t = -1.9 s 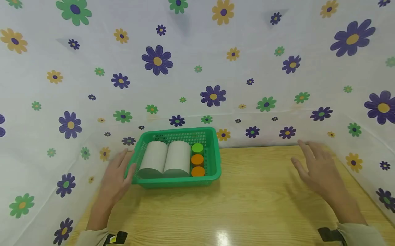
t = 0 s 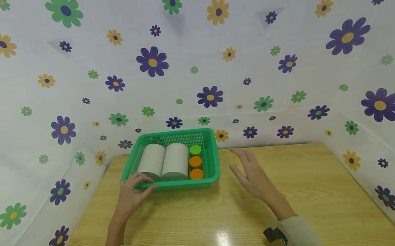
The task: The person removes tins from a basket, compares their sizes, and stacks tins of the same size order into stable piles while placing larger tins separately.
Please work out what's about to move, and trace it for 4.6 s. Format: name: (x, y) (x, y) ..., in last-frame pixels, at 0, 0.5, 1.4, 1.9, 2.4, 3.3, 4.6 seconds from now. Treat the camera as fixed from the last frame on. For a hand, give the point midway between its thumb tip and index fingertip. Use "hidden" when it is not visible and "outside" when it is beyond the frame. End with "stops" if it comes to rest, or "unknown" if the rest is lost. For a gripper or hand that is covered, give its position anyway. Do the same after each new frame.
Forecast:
orange round tin: (197, 175) (197, 175) (197, 175) (197, 175) (197, 175) (194, 173) (194, 162)
right hand: (231, 156) (215, 157) (199, 168) (194, 169) (193, 172) (193, 173) (192, 163)

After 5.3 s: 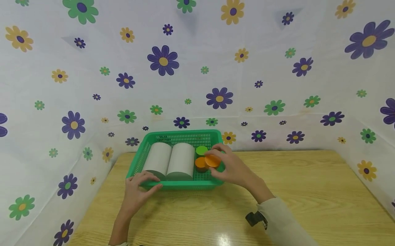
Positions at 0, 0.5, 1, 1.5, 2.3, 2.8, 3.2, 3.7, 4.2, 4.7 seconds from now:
orange round tin: (212, 161) (228, 157) (247, 153) (259, 154) (260, 159) (260, 164) stops
right hand: (209, 162) (224, 156) (243, 153) (255, 152) (256, 157) (255, 161) (255, 163) (255, 163) (254, 163) (256, 158)

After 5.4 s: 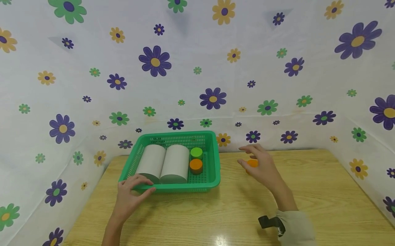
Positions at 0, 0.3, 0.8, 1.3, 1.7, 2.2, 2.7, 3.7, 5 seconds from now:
right hand: (239, 155) (231, 156) (220, 160) (212, 164) (204, 164) (198, 163) (195, 164) stops

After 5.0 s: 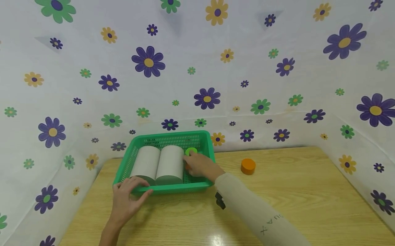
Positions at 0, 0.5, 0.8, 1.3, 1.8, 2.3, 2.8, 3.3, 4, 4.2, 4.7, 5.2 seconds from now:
orange round tin: (189, 166) (191, 163) (193, 163) (196, 160) (205, 161) (212, 161) (222, 161) (231, 158) (242, 155) (245, 155) (249, 156) (250, 158)
right hand: (188, 165) (190, 163) (192, 164) (193, 160) (200, 161) (207, 161) (216, 160) (228, 157) (238, 153) (241, 153) (246, 153) (247, 155)

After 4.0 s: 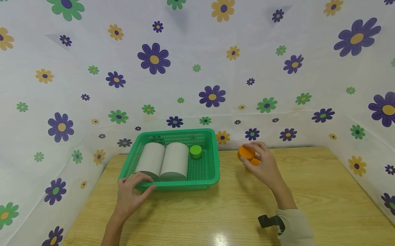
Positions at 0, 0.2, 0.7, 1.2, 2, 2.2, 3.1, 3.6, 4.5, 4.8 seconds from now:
orange round tin: (247, 153) (249, 153) (253, 154) (254, 156) (254, 159) stops
right hand: (243, 152) (246, 151) (251, 152) (252, 154) (251, 156) (251, 156) (252, 154) (250, 151) (233, 155) (228, 157)

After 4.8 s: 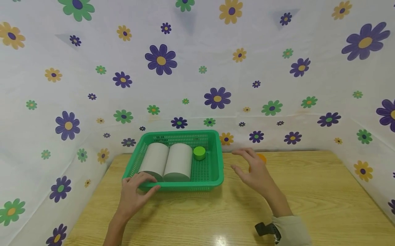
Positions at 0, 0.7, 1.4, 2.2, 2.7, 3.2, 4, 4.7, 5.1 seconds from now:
right hand: (232, 159) (222, 161) (210, 155) (200, 150) stops

